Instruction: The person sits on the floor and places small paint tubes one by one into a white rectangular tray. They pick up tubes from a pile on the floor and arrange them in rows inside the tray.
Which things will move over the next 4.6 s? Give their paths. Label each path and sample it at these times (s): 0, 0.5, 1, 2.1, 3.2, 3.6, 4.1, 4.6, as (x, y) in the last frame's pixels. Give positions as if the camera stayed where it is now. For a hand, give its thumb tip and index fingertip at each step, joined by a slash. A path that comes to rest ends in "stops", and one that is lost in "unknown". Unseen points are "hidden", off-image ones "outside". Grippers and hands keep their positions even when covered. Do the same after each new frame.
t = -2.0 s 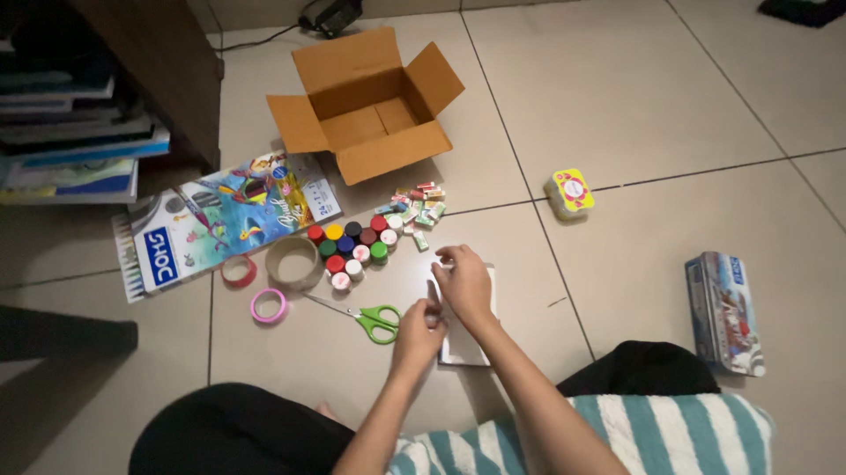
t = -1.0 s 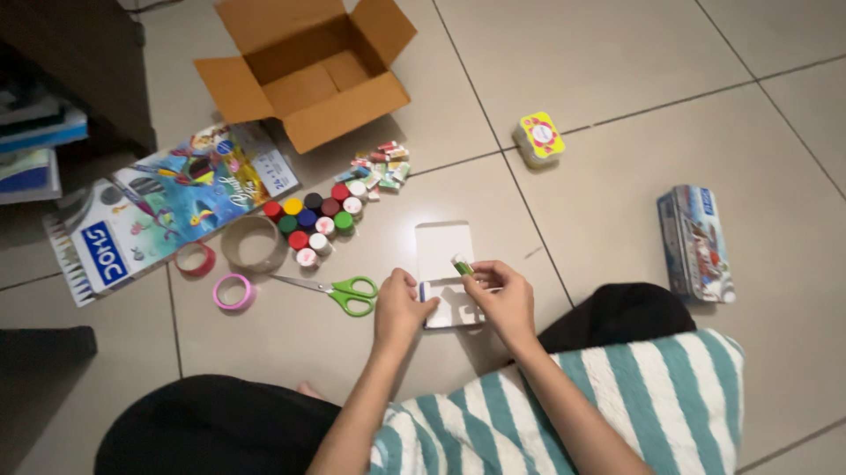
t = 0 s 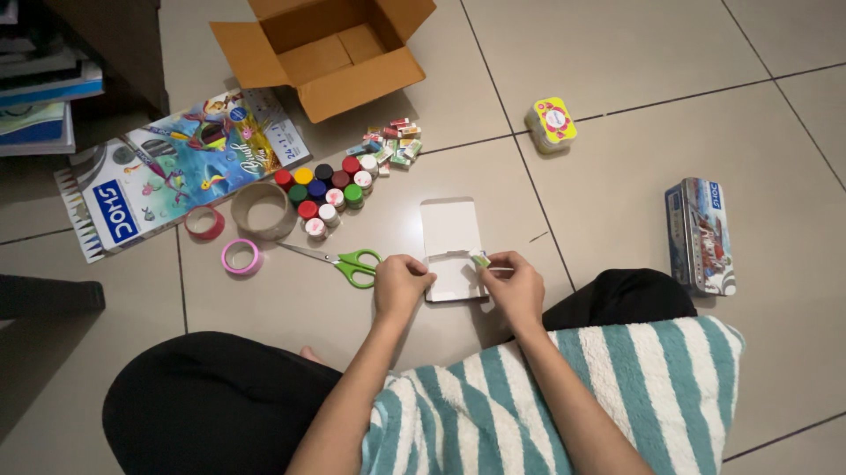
green and white eraser: (480, 263) (496, 259) (494, 255) (499, 256) (442, 288) stops
right hand: (482, 268)/(490, 263) (496, 266)/(508, 261) (493, 266)/(498, 261) (504, 262)/(509, 256) (455, 287)/(449, 278) (456, 286)/(448, 281) (456, 281)/(448, 278) (419, 207)/(418, 200)

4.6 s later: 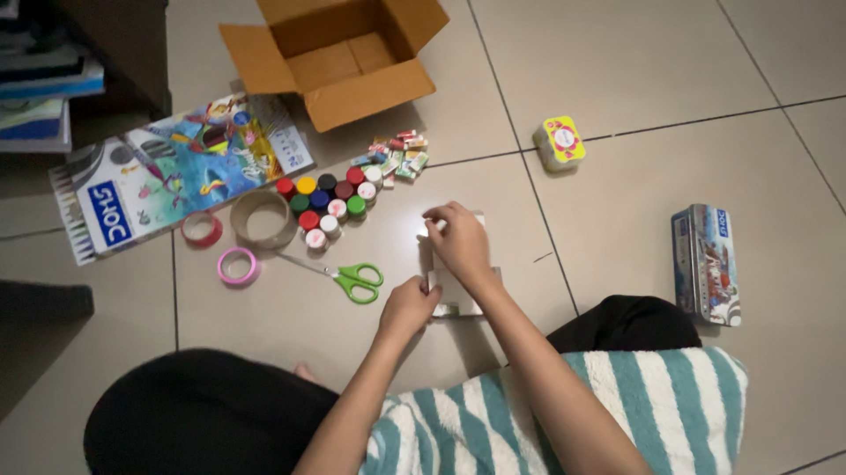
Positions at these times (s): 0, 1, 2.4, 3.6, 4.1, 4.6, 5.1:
small white box with hinged lid: (451, 284) (468, 272) (467, 274) (472, 277) (487, 274) (480, 279) (472, 272)
green and white eraser: (406, 172) hidden (486, 288) (482, 311) (479, 316) (483, 312) (485, 305)
left hand: (438, 288)/(427, 300) (445, 280)/(436, 298) (442, 289)/(423, 271) (461, 328)/(454, 308) (453, 318)/(457, 305) (456, 319)/(453, 302) (460, 319)/(454, 302)
right hand: (426, 224)/(425, 216) (424, 176)/(422, 174) (487, 288)/(485, 278) (493, 306)/(485, 293) (491, 311)/(482, 300) (500, 297)/(492, 283) (501, 318)/(496, 296)

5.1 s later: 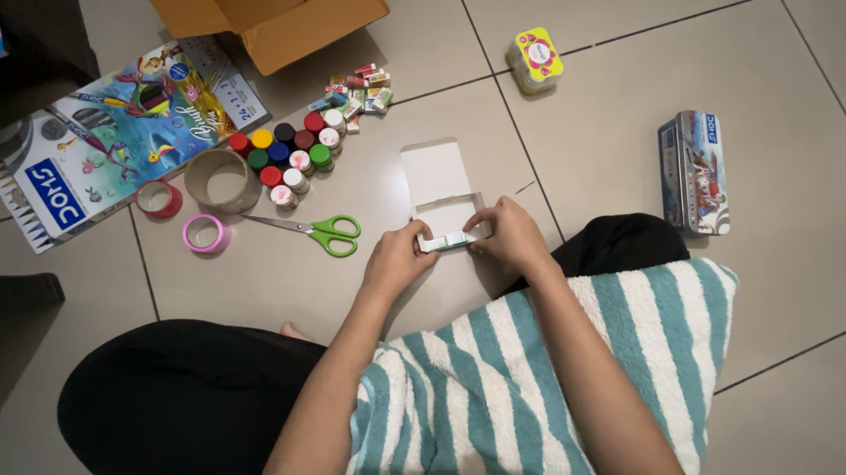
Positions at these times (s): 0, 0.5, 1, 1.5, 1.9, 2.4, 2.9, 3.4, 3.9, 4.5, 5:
small white box with hinged lid: (443, 207) (440, 203) (440, 204) (439, 205) (439, 203) (432, 193) (431, 193) (432, 193) (433, 190) (423, 186) (419, 195)
green and white eraser: (434, 243) (432, 241) (431, 240) (430, 242) (431, 241) (428, 230) (427, 229) (425, 229) (423, 226) stops
green and white eraser: (459, 239) (456, 235) (451, 235) (451, 237) (455, 236) (450, 225) stops
left hand: (435, 255)/(428, 239) (434, 251)/(441, 231) (434, 250)/(443, 233) (428, 251)/(427, 243) (428, 250)/(426, 239) (421, 243)/(420, 229) (420, 243)/(419, 225) (420, 241)/(412, 225) stops
right hand: (476, 250)/(469, 229) (470, 246)/(465, 226) (459, 236)/(467, 227) (460, 236)/(461, 225) (470, 251)/(464, 225) (469, 229)/(455, 217) (467, 228)/(455, 218) (466, 229)/(454, 218) (467, 233)/(455, 213) (426, 184)/(431, 160) (379, 114)/(381, 82)

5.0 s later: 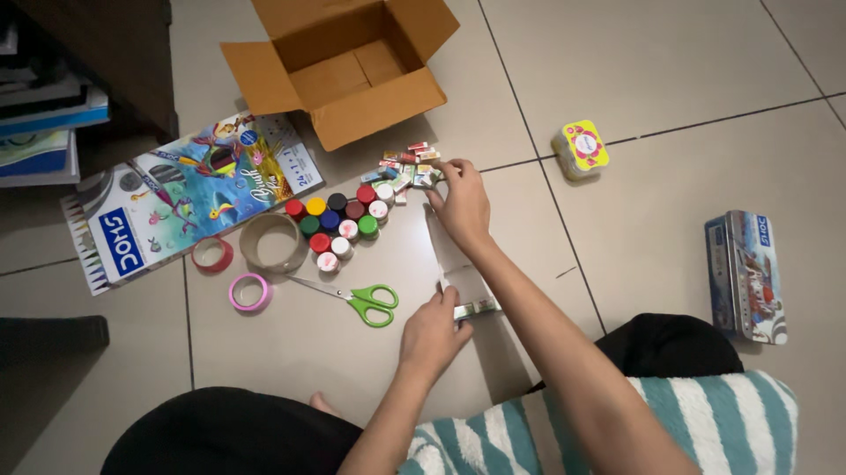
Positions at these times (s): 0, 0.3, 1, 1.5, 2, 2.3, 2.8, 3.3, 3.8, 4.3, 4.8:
small white box with hinged lid: (463, 277) (465, 275) (465, 274) (476, 275) (474, 279) (473, 282) (466, 290) (467, 292) (471, 294) (471, 292) (467, 287)
green and white eraser: (461, 311) (464, 310) (465, 312) (477, 316) (476, 316) (476, 319) (474, 325) stops
green and white eraser: (482, 306) (482, 306) (482, 306) (482, 306) (482, 306) (482, 306) (482, 306) (482, 306) (487, 330) (488, 330) (492, 325)
green and white eraser: (434, 177) (433, 176) (481, 234) (505, 280) (501, 301) (500, 306) stops
left hand: (467, 325)/(454, 302) (468, 325)/(454, 301) (468, 326)/(456, 305) (479, 329)/(474, 297) (477, 330)/(480, 311) (477, 332)/(480, 313) (484, 326)/(474, 319) (497, 344)/(478, 321) (483, 345)/(474, 323) (484, 345)/(474, 328) (479, 340)/(478, 320)
right hand: (430, 195)/(436, 166) (430, 189)/(430, 169) (466, 244)/(475, 227) (504, 285)/(501, 275) (509, 307)/(501, 294) (507, 308)/(499, 298) (509, 303)/(502, 296) (506, 310)/(503, 304) (488, 328)/(493, 314) (492, 322)/(499, 311) (504, 315)/(497, 299)

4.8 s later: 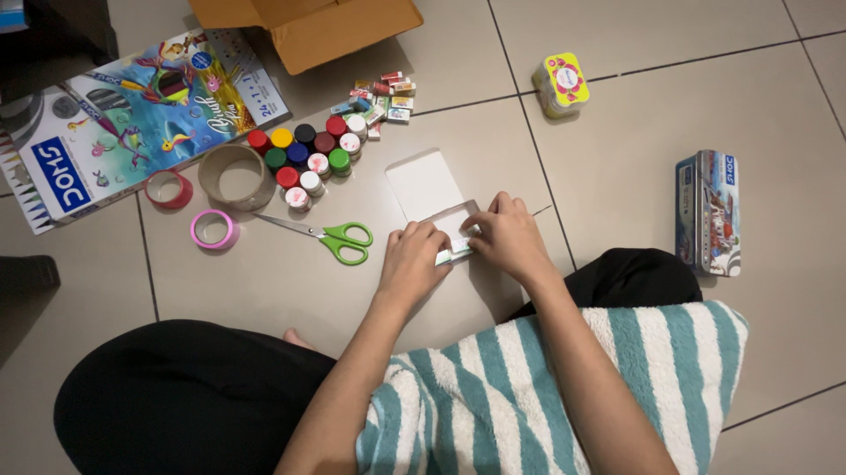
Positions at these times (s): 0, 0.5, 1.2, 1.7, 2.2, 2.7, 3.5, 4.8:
green and white eraser: (444, 257) (446, 247) hidden hidden hidden hidden (447, 239) (445, 235)
green and white eraser: (460, 253) (458, 243) (454, 241) (452, 240) (457, 239) (458, 238) (460, 237) (454, 229)
left hand: (447, 269)/(447, 249) (443, 259)/(446, 245) (432, 253)/(444, 229) (433, 257)/(446, 227) (431, 250)/(441, 222) (433, 248)/(443, 239) (429, 245)/(443, 209) (429, 252)/(438, 207)
right hand: (472, 243)/(466, 228) (465, 255)/(466, 233) (453, 239)/(467, 235) (465, 223)/(471, 218) (461, 259)/(456, 226) (462, 258)/(456, 227) (463, 257)/(458, 225) (477, 253)/(467, 213)

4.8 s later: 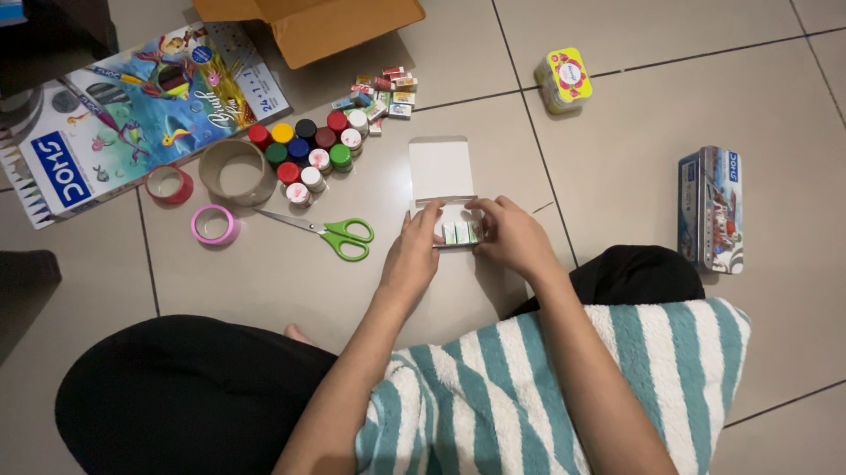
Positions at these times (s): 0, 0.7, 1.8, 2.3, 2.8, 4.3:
green and white eraser: (375, 111) (375, 111) (377, 100) (442, 178) (463, 216) (438, 225)
left hand: (431, 249)/(441, 204) (433, 244)/(438, 210) (430, 238)/(439, 203) (431, 225)/(432, 191) (418, 233)/(406, 223) (417, 234)/(419, 219)
right hand: (479, 251)/(470, 211) (422, 147)/(418, 137) (372, 112)/(391, 92) (441, 191)/(449, 168) (466, 234)/(477, 208) (447, 238)/(445, 211)

